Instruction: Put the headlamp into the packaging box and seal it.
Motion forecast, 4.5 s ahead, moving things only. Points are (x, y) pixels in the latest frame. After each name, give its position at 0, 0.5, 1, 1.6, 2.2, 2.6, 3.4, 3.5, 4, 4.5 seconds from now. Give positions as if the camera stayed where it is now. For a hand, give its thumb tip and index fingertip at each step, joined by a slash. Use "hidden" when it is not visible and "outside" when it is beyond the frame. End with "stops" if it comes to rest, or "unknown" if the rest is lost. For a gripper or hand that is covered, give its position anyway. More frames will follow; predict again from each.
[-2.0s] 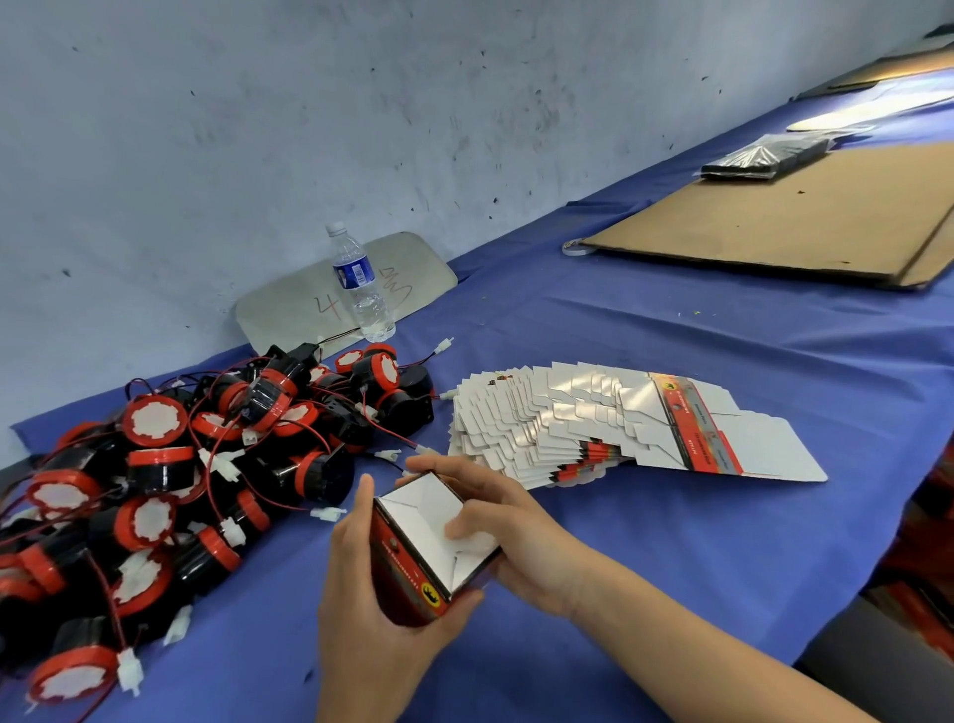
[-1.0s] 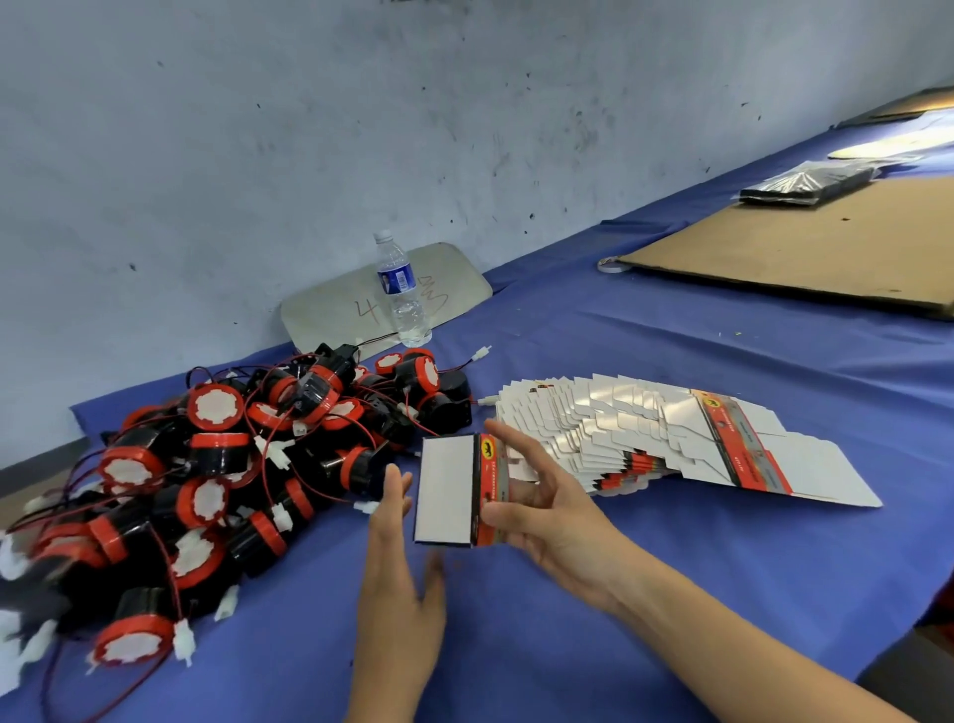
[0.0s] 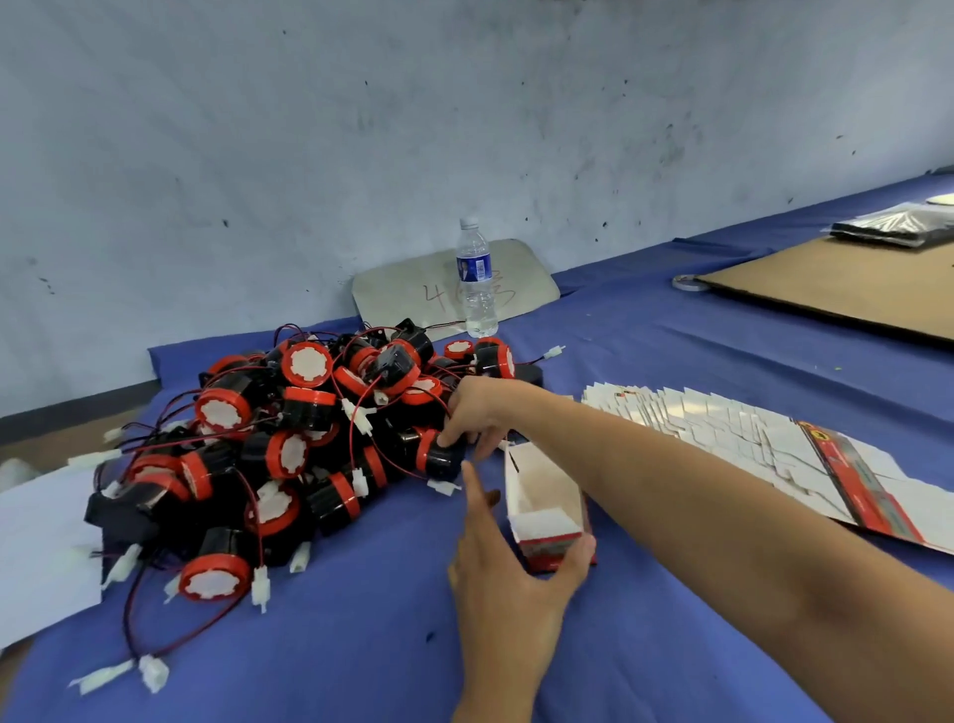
red and white packaging box: (546, 514) (523, 510) (517, 520) (526, 517) (523, 500) (529, 500) (526, 504) (524, 503) (519, 503) (515, 500)
red and black wired headlamp: (437, 453) (501, 345) (524, 511) (516, 523) (513, 505) (522, 508) (519, 511) (519, 512) (513, 517) (512, 507)
left hand: (600, 542)/(467, 449) (544, 546)/(464, 468) (573, 550)/(476, 457) (549, 533)/(519, 452) (521, 540)/(544, 502) (544, 544)/(556, 509) (541, 548)/(560, 511) (540, 550)/(561, 512) (540, 547)/(509, 463) (520, 569)/(501, 495)
right hand: (442, 444)/(456, 433) (527, 332)/(522, 336) (552, 468)/(540, 467) (533, 491)/(532, 484) (569, 443)/(566, 444) (580, 435)/(593, 394) (567, 457)/(560, 455) (560, 467)/(552, 474) (541, 494)/(547, 506) (524, 524)/(539, 532)

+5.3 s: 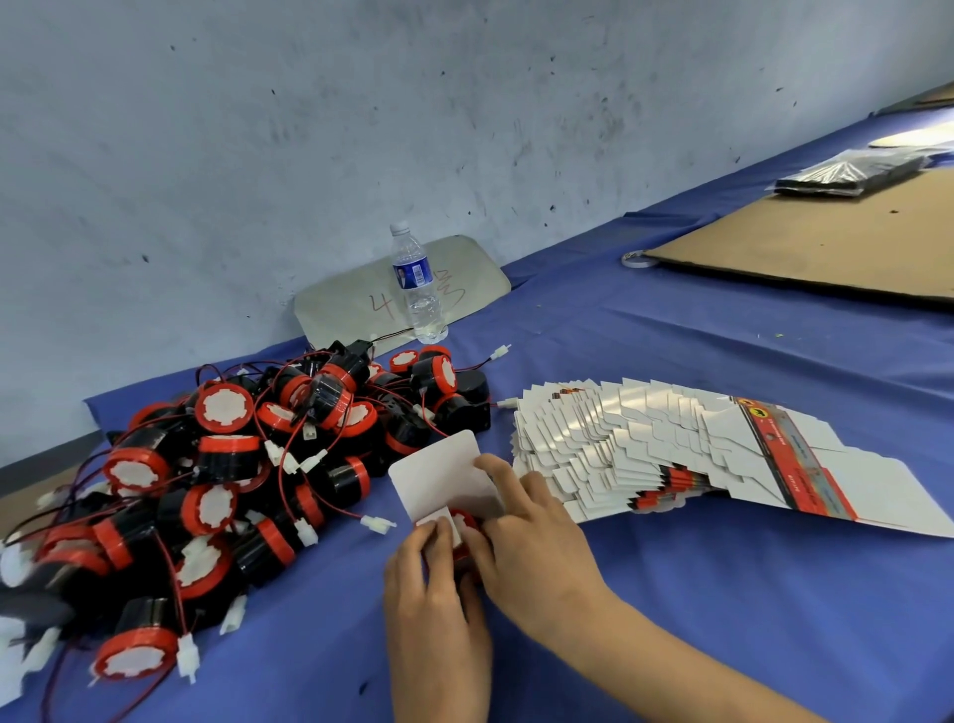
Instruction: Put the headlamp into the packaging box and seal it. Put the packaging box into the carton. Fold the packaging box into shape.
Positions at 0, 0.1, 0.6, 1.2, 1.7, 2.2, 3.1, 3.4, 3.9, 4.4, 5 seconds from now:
red and white packaging box: (452, 525) (452, 526) (437, 533) (439, 555) (449, 558) (449, 553) (472, 569) (494, 607) (939, 458) hidden hidden
red and white packaging box: (802, 461) (802, 461) (802, 461) (802, 461) (802, 461) (802, 461) (802, 461) (802, 461) (802, 461) (791, 457) (545, 439)
left hand: (466, 609)/(449, 535) (485, 620)/(459, 524) (453, 548)/(428, 495) (455, 556)/(446, 514) (460, 571)/(444, 536) (487, 597)/(415, 498) (519, 604)/(471, 522) (513, 614)/(493, 563) (412, 556)/(460, 557) (432, 556)/(473, 570) (457, 543)/(376, 491)
right hand: (454, 514)/(463, 533) (456, 520)/(465, 539) (465, 528)/(443, 512) (436, 536)/(414, 530) (442, 537)/(414, 512) (449, 544)/(428, 534) (489, 541)/(479, 519) (485, 621)/(482, 552) (906, 459)/outside (779, 519)/(766, 454) (625, 392)/(611, 356)

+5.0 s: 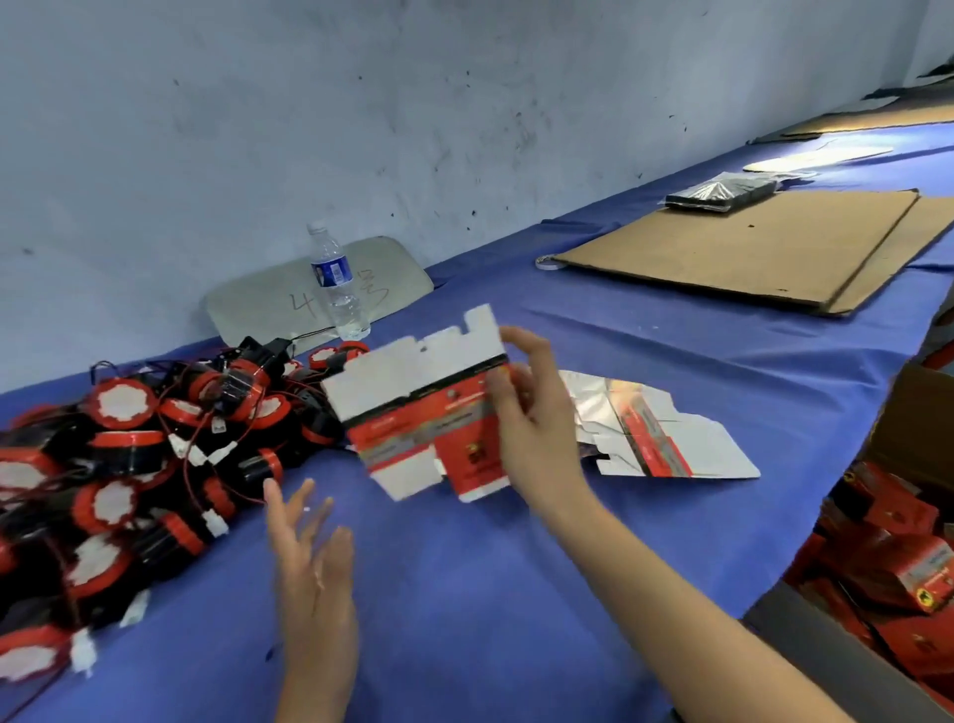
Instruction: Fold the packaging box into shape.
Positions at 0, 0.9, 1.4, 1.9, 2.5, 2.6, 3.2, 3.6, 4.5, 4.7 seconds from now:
red and white packaging box: (432, 413) (359, 501) (366, 518) (348, 519) (348, 522) (342, 522) (353, 532) (359, 553) (355, 517) (360, 517)
left hand: (351, 507)/(277, 469) (396, 537)/(331, 489) (363, 531)/(291, 467) (313, 523)/(275, 471) (298, 541)/(297, 489) (287, 524)/(290, 481) (287, 531)/(331, 519) (294, 531)/(337, 541) (426, 559)/(260, 460) (426, 566)/(270, 455)
right hand: (498, 369)/(485, 339) (386, 433)/(354, 419) (388, 472)/(354, 445) (363, 489)/(359, 456) (349, 493)/(340, 443) (346, 485)/(333, 431) (368, 513)/(351, 400) (336, 521)/(332, 531) (368, 492)/(347, 424) (374, 493)/(343, 432)

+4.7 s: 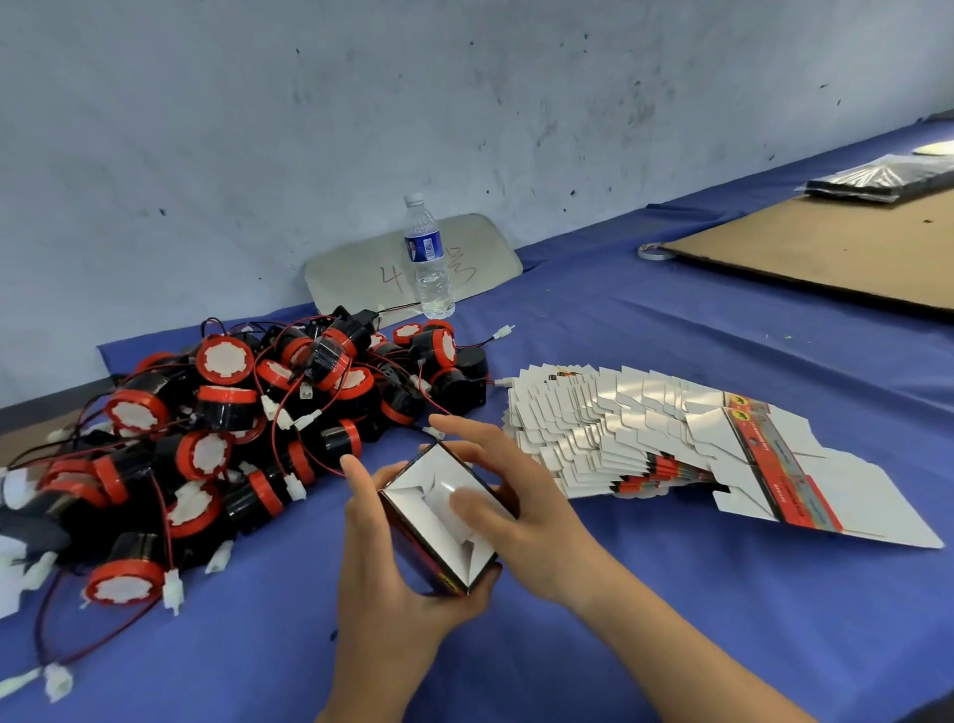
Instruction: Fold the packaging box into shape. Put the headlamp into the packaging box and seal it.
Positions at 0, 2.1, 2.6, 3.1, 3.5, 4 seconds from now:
red and white packaging box: (443, 519) (443, 498) (430, 500) (418, 502) (432, 505) (417, 514)
red and black wired headlamp: hidden hidden hidden (438, 507) (436, 510) (431, 551)
right hand: (457, 491)/(431, 421) (504, 429)/(557, 339) unknown

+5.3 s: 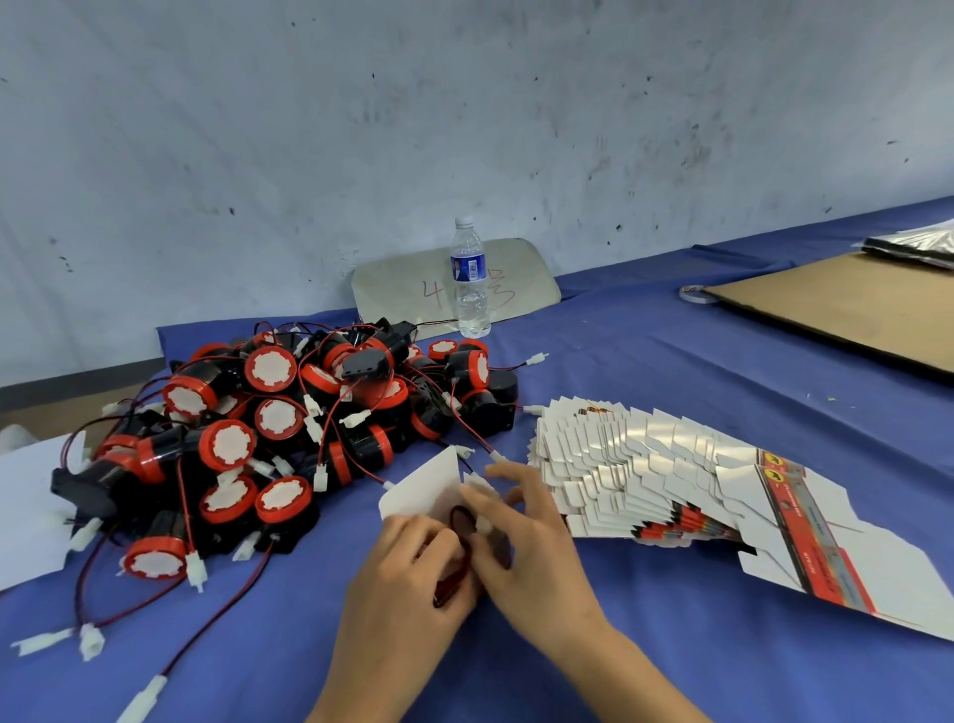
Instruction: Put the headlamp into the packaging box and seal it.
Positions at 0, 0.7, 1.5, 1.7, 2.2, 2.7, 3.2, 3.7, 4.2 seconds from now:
red and white packaging box: (438, 529) (438, 531) (444, 536) (441, 533) (428, 521) (428, 517) (478, 569) (481, 554) (461, 542)
left hand: (474, 584)/(459, 571) (478, 585)/(458, 572) (469, 579)/(449, 466) (455, 605)/(446, 496) (446, 564)/(451, 490) (445, 551)/(456, 511) (526, 617)/(506, 576) (488, 568)/(500, 550) (452, 546)/(443, 525)
right hand: (478, 529)/(454, 486) (466, 513)/(469, 510) (446, 551)/(449, 559) (444, 544)/(436, 519) (446, 549)/(445, 555) (462, 518)/(456, 485) (475, 496)/(458, 503) (475, 514)/(454, 502) (461, 531)/(450, 514)

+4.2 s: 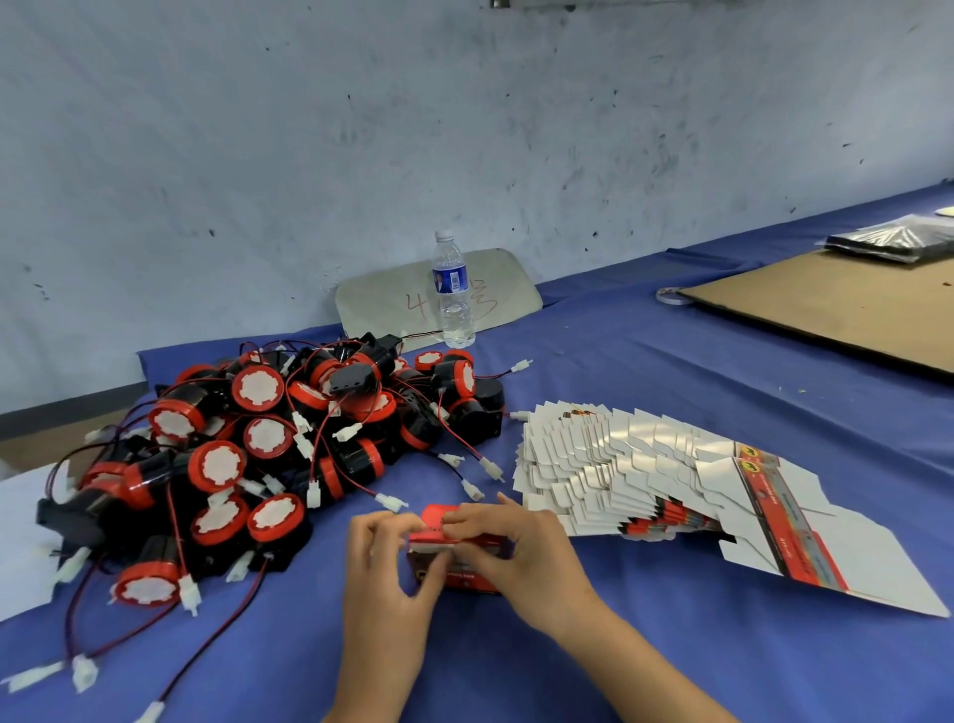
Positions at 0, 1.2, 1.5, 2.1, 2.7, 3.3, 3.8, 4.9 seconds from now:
left hand: (446, 553)/(436, 532) (441, 567)/(452, 533) (441, 570)/(456, 530) (443, 570)/(464, 543) (443, 574)/(458, 540) (449, 576)/(444, 507) (456, 558)/(454, 560) (447, 563)/(447, 534)
right hand: (454, 538)/(442, 522) (478, 559)/(437, 518) (485, 565)/(473, 542) (482, 565)/(477, 568) (483, 558)/(482, 568) (475, 558)/(477, 531) (472, 553)/(460, 523) (476, 583)/(458, 544)

